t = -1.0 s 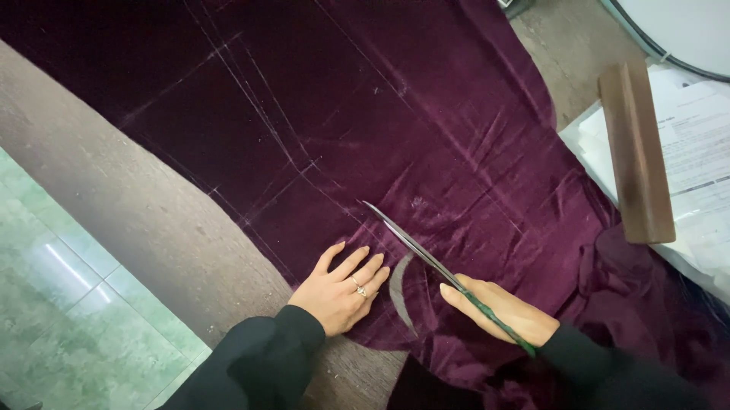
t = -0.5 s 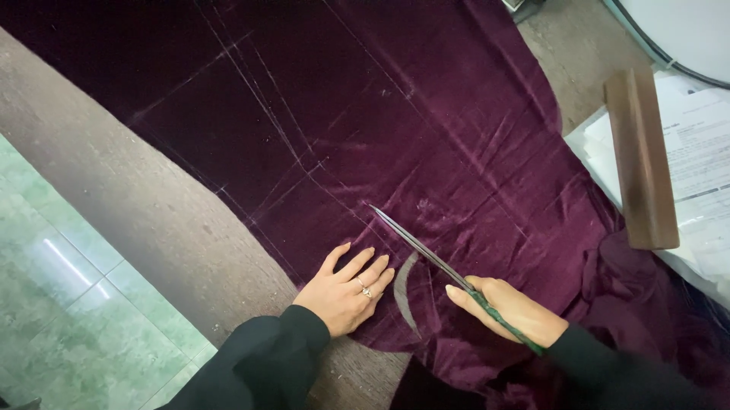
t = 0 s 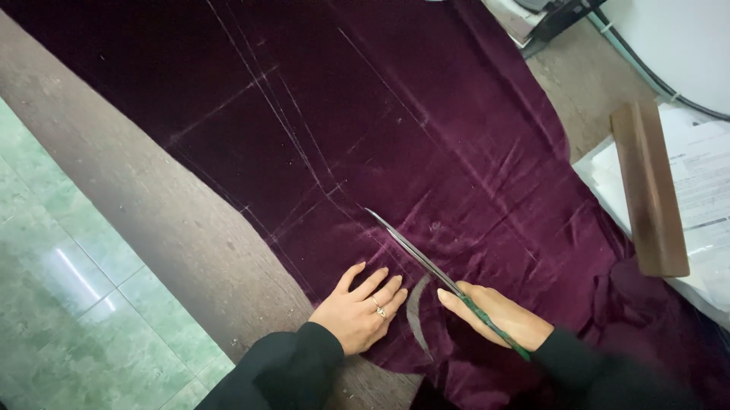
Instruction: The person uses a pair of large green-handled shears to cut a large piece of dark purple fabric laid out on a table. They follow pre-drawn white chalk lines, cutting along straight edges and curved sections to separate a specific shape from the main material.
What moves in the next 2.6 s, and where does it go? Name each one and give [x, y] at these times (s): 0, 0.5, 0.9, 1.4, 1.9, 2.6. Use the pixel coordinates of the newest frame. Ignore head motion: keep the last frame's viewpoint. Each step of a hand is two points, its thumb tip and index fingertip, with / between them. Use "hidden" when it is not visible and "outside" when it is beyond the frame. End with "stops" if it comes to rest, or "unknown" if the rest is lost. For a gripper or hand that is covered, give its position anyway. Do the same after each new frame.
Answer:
large green-handled shears: [448, 284] [454, 280] [433, 263] [435, 264] [417, 262] [396, 262]
left hand: [394, 316]/[406, 291] [396, 315]/[408, 289] [396, 315]/[407, 288] [377, 295]/[388, 259] [311, 235]/[284, 182] [305, 235]/[277, 181]
right hand: [438, 295]/[463, 311] [441, 291]/[468, 305] [422, 273]/[444, 293] [424, 277]/[453, 290] [404, 273]/[437, 288] [379, 269]/[413, 302]

